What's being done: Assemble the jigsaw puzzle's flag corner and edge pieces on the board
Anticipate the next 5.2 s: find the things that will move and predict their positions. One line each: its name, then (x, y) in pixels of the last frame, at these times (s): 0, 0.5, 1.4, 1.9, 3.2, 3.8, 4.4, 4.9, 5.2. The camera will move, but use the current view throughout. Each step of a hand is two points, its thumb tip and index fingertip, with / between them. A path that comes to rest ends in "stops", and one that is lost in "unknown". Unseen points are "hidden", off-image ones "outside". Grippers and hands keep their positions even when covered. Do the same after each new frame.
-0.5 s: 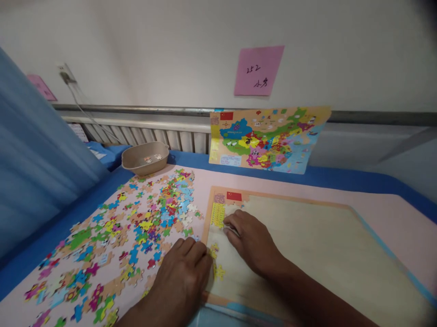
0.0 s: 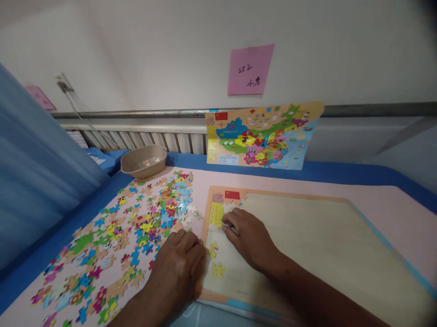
yellow jigsaw piece: (213, 250) (215, 250) (213, 237) (213, 229) stops
left hand: (199, 255)/(200, 265) (204, 250)/(206, 251) (206, 240)/(206, 243) (205, 232)/(207, 235) (206, 230)/(209, 237) (204, 234)/(210, 236) (207, 241)/(208, 242) (211, 247)/(212, 240) (213, 248)/(213, 238)
right hand: (227, 226)/(226, 228) (228, 226)/(226, 228) (227, 226)/(225, 227) (226, 227)/(223, 227) (222, 227)/(217, 232) (224, 230)/(221, 234) (225, 228)/(218, 231) stops

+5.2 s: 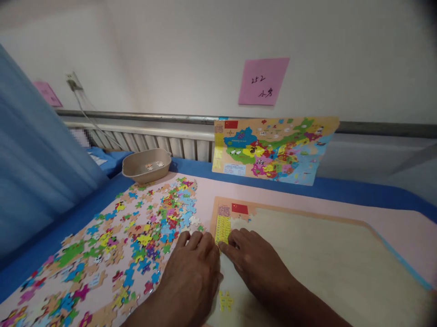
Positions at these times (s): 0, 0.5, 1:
left hand: (219, 271)/(219, 258) (220, 281)/(218, 269) (219, 279)/(218, 272)

